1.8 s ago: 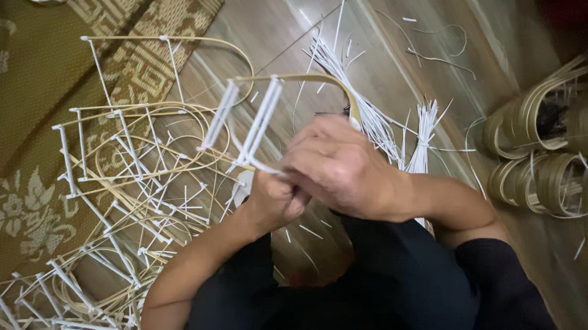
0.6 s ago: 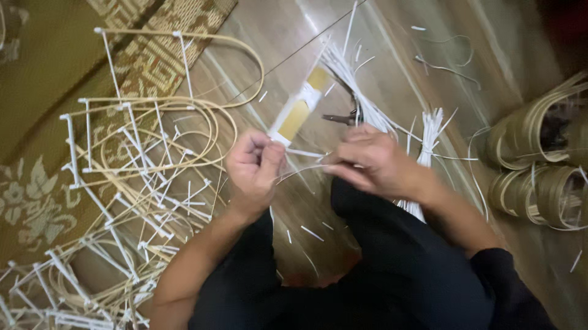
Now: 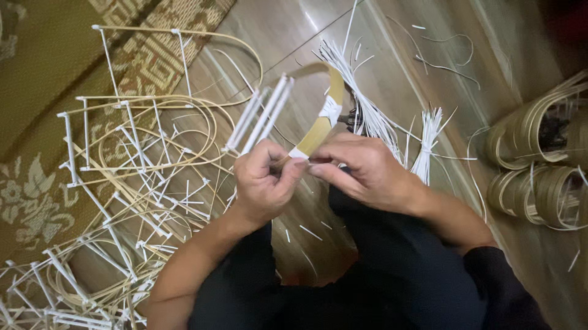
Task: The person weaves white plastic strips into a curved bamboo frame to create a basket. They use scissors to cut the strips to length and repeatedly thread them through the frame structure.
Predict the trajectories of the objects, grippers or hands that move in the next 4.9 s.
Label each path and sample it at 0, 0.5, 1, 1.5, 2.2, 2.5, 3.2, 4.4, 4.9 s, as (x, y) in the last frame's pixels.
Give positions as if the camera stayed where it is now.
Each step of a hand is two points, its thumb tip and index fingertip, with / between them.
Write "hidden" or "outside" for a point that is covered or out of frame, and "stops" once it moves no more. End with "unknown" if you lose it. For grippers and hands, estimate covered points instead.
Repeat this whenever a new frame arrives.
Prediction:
curved bamboo frame with white rungs: (308, 115) (357, 163) (332, 140) (291, 93) (299, 110) (291, 105) (240, 95) (198, 179) (198, 169)
white plastic strip: (308, 161) (295, 162) (294, 164) (336, 197) (296, 150) (293, 137) (284, 146) (318, 173) (315, 193)
left hand: (302, 158)/(286, 165) (311, 190)/(317, 192) (310, 178)/(317, 178) (287, 137)/(293, 135) (273, 139)/(281, 145) (262, 132)/(271, 143) (209, 115)/(196, 108) (292, 144)/(300, 131) (283, 156)/(279, 134)
right hand: (313, 171)/(310, 158) (294, 152)/(292, 143) (332, 191)/(323, 168) (321, 183)/(308, 156) (308, 156)/(302, 151) (292, 138)/(282, 136) (281, 148)/(269, 131) (297, 149)/(283, 135) (301, 160)/(288, 146)

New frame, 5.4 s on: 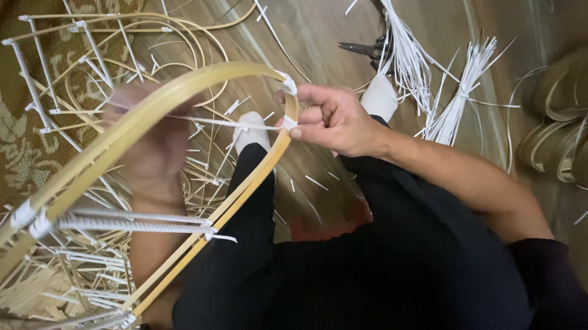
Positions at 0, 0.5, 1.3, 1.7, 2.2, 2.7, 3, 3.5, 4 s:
curved bamboo frame with white rungs: (152, 156) (155, 160) (154, 150) (165, 164) (160, 160) (159, 151) (159, 152) (158, 155) (166, 161)
white plastic strip: (225, 123) (274, 129) (285, 132) (261, 119) (282, 129) (283, 129) (284, 129) (284, 142) (267, 101)
left hand: (145, 115)/(149, 113) (275, 143)/(277, 133) (288, 147)/(288, 136) (277, 148)/(277, 138) (282, 146)/(285, 134) (287, 146)/(286, 137) (284, 148)/(284, 142) (288, 150)/(295, 127) (216, 63)/(207, 62)
right hand: (296, 129)/(278, 97) (298, 133)/(279, 97) (294, 141)/(276, 102) (300, 133)/(281, 99) (300, 141)/(278, 108) (299, 142)/(279, 107) (300, 142)/(281, 111) (299, 147)/(278, 114) (304, 135)/(287, 94)

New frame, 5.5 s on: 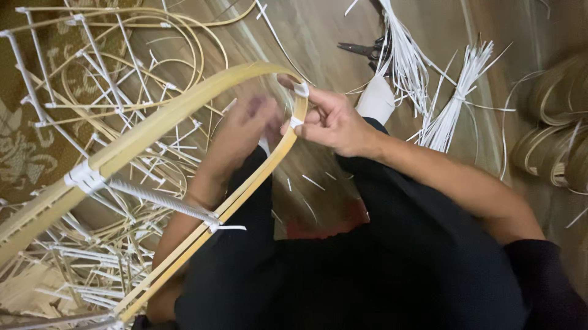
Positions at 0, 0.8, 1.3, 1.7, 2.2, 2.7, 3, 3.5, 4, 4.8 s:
curved bamboo frame with white rungs: (170, 156) (132, 103) (122, 137) (181, 81) (184, 55) (181, 59) (180, 53) (197, 48) (192, 45) (228, 53)
black scissors: (370, 52) (370, 52) (370, 52) (370, 52) (387, 54) (415, 47) (418, 64) hidden (288, 116) (275, 88)
large bundle of white plastic strips: (404, 50) (399, 36) (435, 28) (503, 47) (579, 49) stops
white plastic strip: (287, 124) hidden hidden hidden (257, 4) outside outside outside outside (293, 12)
left hand: (274, 106)/(278, 104) (67, 15)/(87, 22) (20, 31)/(50, 25) outside/(11, 46) (136, 97)/(157, 87) (121, 81)/(154, 87) (124, 83)/(157, 93) (188, 98)/(166, 48) (178, 98)/(179, 63) (183, 109)/(204, 101)
right hand: (297, 128)/(283, 76) (390, 68)/(422, 24) (452, 49)/(461, 30) (496, 49)/(528, 33) (394, 54)/(396, 41) (398, 65)/(410, 57) (393, 74)/(395, 70) (382, 71)/(376, 37) (316, 113)/(316, 72) (293, 82)/(296, 37)

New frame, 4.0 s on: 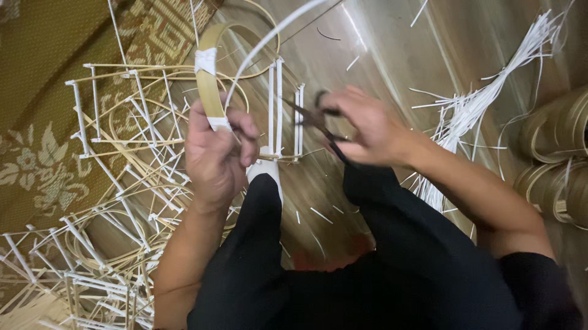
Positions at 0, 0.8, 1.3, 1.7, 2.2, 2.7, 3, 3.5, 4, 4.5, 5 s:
curved bamboo frame with white rungs: (234, 87) (261, 93) (274, 96) (275, 97) (278, 105) (292, 128) (305, 85) (213, 85) (203, 99) (204, 98) (206, 91)
black scissors: (317, 121) (303, 106) (292, 130) (294, 128) (321, 142) (336, 117) (375, 88) (342, 90) (300, 119) (316, 102) (395, 107)
white plastic strip: (262, 44) (310, 68) (329, 176) (333, 163) (275, 145) hidden hidden hidden hidden hidden hidden
left hand: (219, 124)/(222, 99) (222, 132)/(237, 128) (237, 130)/(259, 129) (242, 129)/(262, 128) (237, 130)/(257, 127) (247, 57)/(271, 58) (289, 129)/(293, 114) (158, 105)/(179, 108) (114, 109)/(154, 121) (109, 126)/(149, 131) (153, 146)/(185, 143)
right hand: (324, 144)/(324, 112) (306, 118)/(310, 85) (294, 129)/(304, 103) (302, 131)/(320, 116) (315, 159)/(329, 151) (326, 167)/(329, 144) (316, 127)/(334, 106) (320, 114)/(326, 107) (297, 138)/(299, 132) (300, 123)/(303, 118) (389, 120)/(397, 118)

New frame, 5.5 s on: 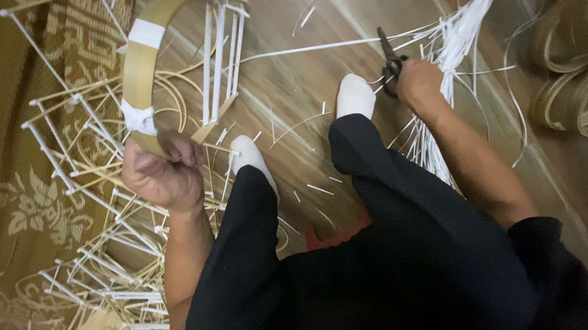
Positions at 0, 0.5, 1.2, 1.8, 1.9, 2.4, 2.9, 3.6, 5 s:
curved bamboo frame with white rungs: (165, 87) (170, 74) (157, 70) (157, 70) (158, 69) (155, 69) (160, 68) (158, 73) (182, 79)
black scissors: (391, 62) (390, 77) stops
left hand: (140, 169)/(169, 153) (157, 158)/(169, 148) (131, 141)/(155, 135) (139, 140)/(162, 133) (141, 140)/(163, 134) (135, 142)/(160, 136) (139, 141)/(165, 134) (142, 141)/(163, 134) (161, 150)/(184, 130)
right hand: (405, 74)/(411, 71) (470, 48)/(472, 43) (460, 53)/(462, 49) (455, 64)/(457, 55) (454, 67)/(457, 58) (450, 55)/(453, 50) (445, 70)/(450, 65) (447, 69)/(465, 53) (202, 191)/(202, 182)

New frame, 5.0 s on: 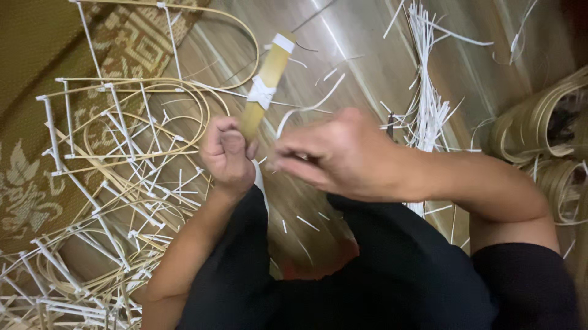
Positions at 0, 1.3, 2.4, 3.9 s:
curved bamboo frame with white rungs: (263, 92) (281, 95) (281, 101) (276, 102)
white plastic strip: (308, 108) (275, 144) (279, 144) (270, 146)
left hand: (230, 136)/(242, 131) (261, 132)/(262, 132) (255, 140)/(259, 146) (244, 146)/(251, 147)
right hand: (276, 165)/(278, 159) (285, 159)/(289, 141) (287, 136)/(278, 161) (278, 150)/(285, 151)

